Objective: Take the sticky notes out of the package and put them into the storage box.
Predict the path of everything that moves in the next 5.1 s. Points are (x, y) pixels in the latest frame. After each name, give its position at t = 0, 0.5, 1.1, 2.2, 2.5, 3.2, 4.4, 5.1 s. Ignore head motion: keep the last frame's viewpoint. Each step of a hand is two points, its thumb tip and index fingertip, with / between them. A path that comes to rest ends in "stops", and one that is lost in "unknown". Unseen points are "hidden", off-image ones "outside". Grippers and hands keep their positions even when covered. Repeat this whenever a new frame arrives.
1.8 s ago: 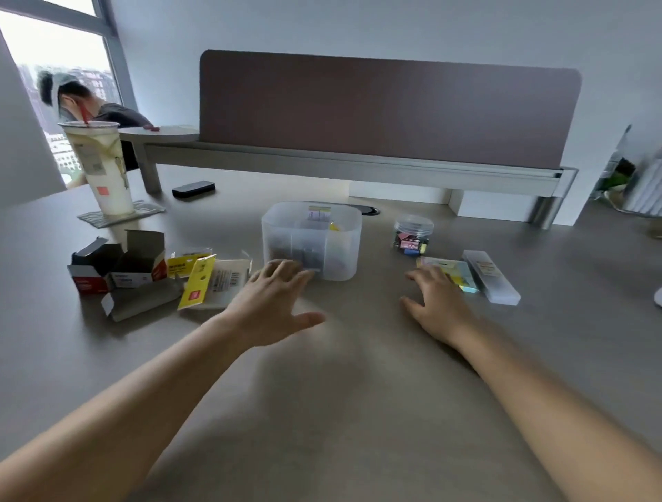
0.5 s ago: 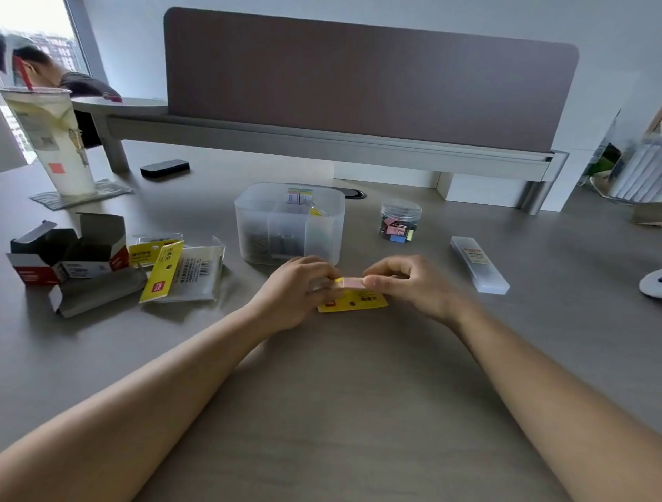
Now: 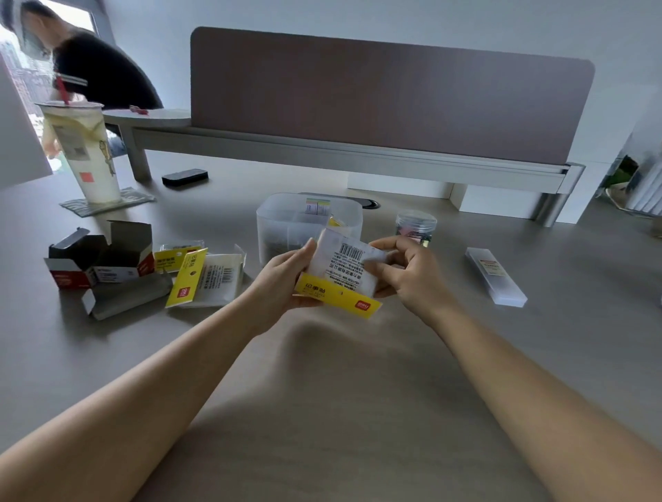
clear sticky note package with yellow header: (341, 273) (321, 279) (307, 270) (290, 246) (286, 223) (279, 179) (252, 177) (258, 179)
pink and green sticky note pad: hidden hidden hidden hidden hidden hidden (316, 178) (310, 209)
left hand: (318, 242)/(336, 260) (310, 253)/(305, 247) (295, 236)/(301, 242) (271, 212)/(277, 223) (264, 191)/(271, 204) (260, 155)/(267, 163) (234, 159)/(240, 164) (242, 160)/(245, 165)
right hand: (361, 259)/(366, 247) (349, 272)/(356, 272) (351, 249)/(346, 250) (329, 247)/(342, 231) (331, 218)/(327, 217) (302, 164)/(304, 170) (333, 158)/(330, 168) (307, 203)/(308, 202)

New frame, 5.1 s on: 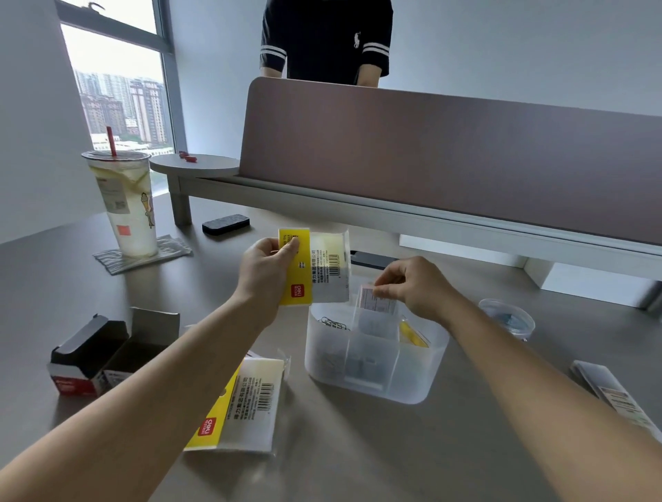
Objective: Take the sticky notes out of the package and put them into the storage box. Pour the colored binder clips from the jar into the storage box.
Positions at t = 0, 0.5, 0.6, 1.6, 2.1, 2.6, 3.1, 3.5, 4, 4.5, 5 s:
clear sticky note package with yellow header: (313, 267) (329, 263) (328, 264) (328, 258) (309, 256) (311, 263) (304, 266) (305, 268) (256, 391) (257, 403) (242, 404)
yellow and blue sticky note pad: hidden hidden hidden (362, 263) (377, 249) (389, 287) (383, 286) (375, 315) (378, 320) stops
left hand: (294, 236)/(298, 244) (314, 235)/(318, 241) (312, 237)/(316, 239) (308, 231)/(317, 232) (286, 234)/(291, 235) (284, 238)/(291, 238) (281, 240)/(290, 239) (281, 243)/(288, 243) (247, 346)/(236, 323) (259, 373)/(250, 339) outside/(425, 419)
right hand: (368, 289)/(368, 287) (359, 276)/(353, 272) (357, 273)/(355, 266) (353, 268)/(350, 267) (403, 234)/(397, 246) (398, 254)/(397, 267) (385, 259)/(385, 268) (371, 298)/(372, 288) (421, 459)/(423, 385) (422, 493)/(427, 427) (523, 455)/(525, 411)

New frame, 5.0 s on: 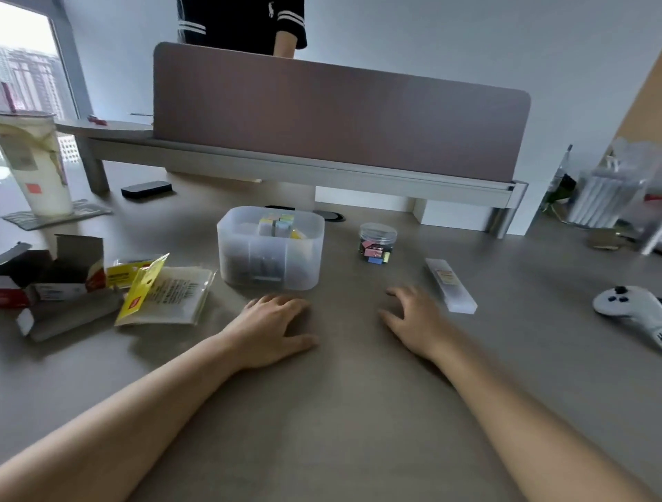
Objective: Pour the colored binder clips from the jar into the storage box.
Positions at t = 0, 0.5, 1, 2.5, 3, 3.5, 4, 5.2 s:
clear plastic jar with blue label: (376, 244) (374, 244) (358, 273) (285, 294) (288, 296) (268, 289) (273, 282) (301, 177)
round clear jar lid: (378, 231) (376, 231) (364, 260) (300, 278) (308, 287) (335, 294) (341, 315) (341, 315)
colored binder clips: (375, 250) (372, 249) (353, 282) (286, 308) (287, 308) (269, 294) (272, 285) (302, 178)
left hand: (319, 336)/(313, 296) (322, 336)/(316, 295) (320, 327)/(305, 276) (286, 332)/(293, 281) (291, 334)/(290, 278) (271, 333)/(266, 270) (270, 318)/(269, 261) (295, 177)/(297, 160)
right hand: (376, 307)/(383, 285) (362, 258)/(375, 228) (348, 277)/(368, 243) (300, 302)/(288, 253) (275, 299)/(302, 249) (312, 318)/(318, 269) (313, 272)/(306, 272) (317, 194)/(315, 189)

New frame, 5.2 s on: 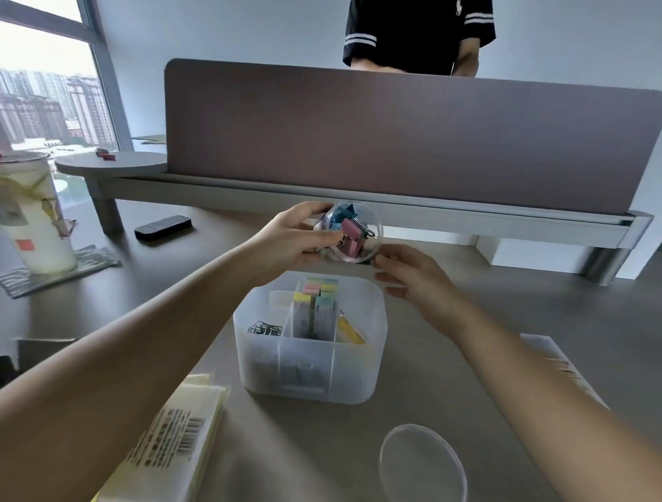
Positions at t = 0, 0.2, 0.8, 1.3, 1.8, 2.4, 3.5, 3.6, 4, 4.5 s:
clear plastic jar with blue label: (348, 232) (351, 245) (351, 246) (349, 244) (347, 242) (354, 245) (349, 244) (350, 243) (353, 243) (346, 239)
colored binder clips: (349, 232) (353, 246) (353, 250) (355, 256) (357, 260) (362, 266) (357, 290) (356, 296) (359, 308) (359, 308)
left hand: (341, 235)/(341, 207) (340, 250)/(344, 216) (339, 260)/(348, 215) (342, 273)/(348, 214) (340, 269)/(342, 206) (343, 275)/(349, 210) (337, 270)/(350, 204) (340, 270)/(350, 205) (346, 269)/(348, 206) (336, 268)/(336, 202)
right hand: (370, 255)/(366, 245) (368, 294)/(362, 273) (366, 291)/(372, 236) (363, 291)/(373, 244) (362, 289)/(376, 246) (366, 289)/(382, 253) (366, 294)/(370, 254) (364, 292)/(368, 252) (361, 294)/(373, 246) (352, 295)/(361, 253)

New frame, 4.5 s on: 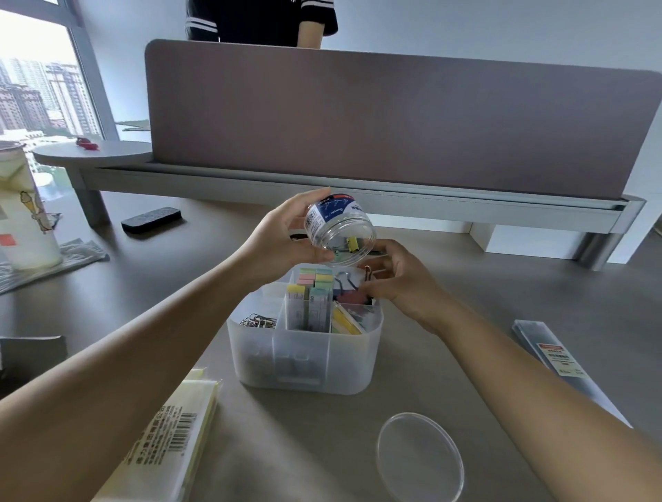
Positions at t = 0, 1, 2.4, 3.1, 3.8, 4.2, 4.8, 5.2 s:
clear plastic jar with blue label: (340, 229) (338, 232) (350, 241) (348, 251) (348, 242) (353, 252) (333, 239) (271, 424)
round clear jar lid: (420, 459) (420, 459) (420, 459) (420, 459) (420, 459) (420, 459) (420, 459) (409, 450)
left hand: (330, 259)/(330, 191) (329, 257)/(329, 194) (335, 286)/(332, 217) (336, 288)/(328, 234) (336, 284)/(327, 225) (335, 289)/(334, 229) (323, 233)/(311, 207) (246, 414)/(245, 431)
right hand: (347, 286)/(356, 243) (351, 285)/(348, 252) (369, 266)/(377, 236) (374, 268)/(375, 245) (375, 260)/(377, 242) (385, 267)/(385, 256) (381, 274)/(380, 247) (393, 497)/(397, 409)

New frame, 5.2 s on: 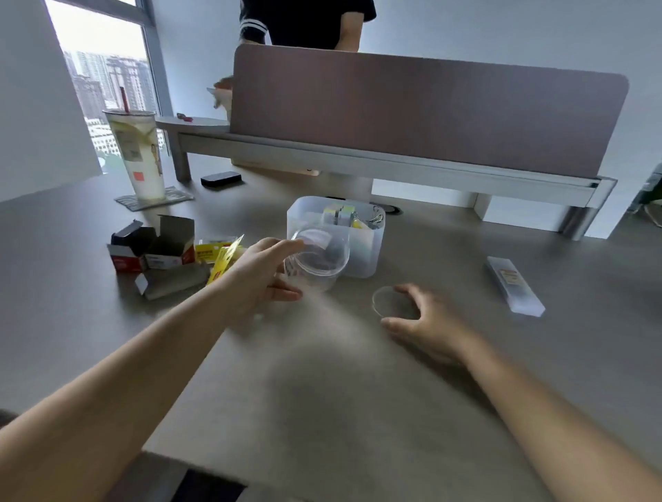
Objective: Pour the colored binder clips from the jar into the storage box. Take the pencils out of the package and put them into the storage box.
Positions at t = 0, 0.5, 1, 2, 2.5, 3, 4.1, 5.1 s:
clear plastic jar with blue label: (317, 257) (178, 291) (168, 263) stops
round clear jar lid: (395, 305) (283, 308) (258, 298) (238, 264) stops
long translucent pencil case: (514, 285) (514, 285) (514, 285) (514, 285) (512, 280) (488, 284) (430, 305) (381, 287)
left hand: (307, 240)/(305, 249) (155, 262)/(155, 303) (185, 322)/(132, 286) (209, 305)/(178, 258) (397, 333)/(391, 292) (396, 326)/(388, 288) (367, 302)/(356, 279) (363, 271)/(363, 281)
right hand: (381, 316)/(390, 281) (270, 321)/(281, 280) (248, 327)/(253, 292) (274, 317)/(280, 276) (474, 304)/(491, 274) (501, 299)/(506, 286) (443, 328)/(445, 308) (400, 303)/(402, 263)

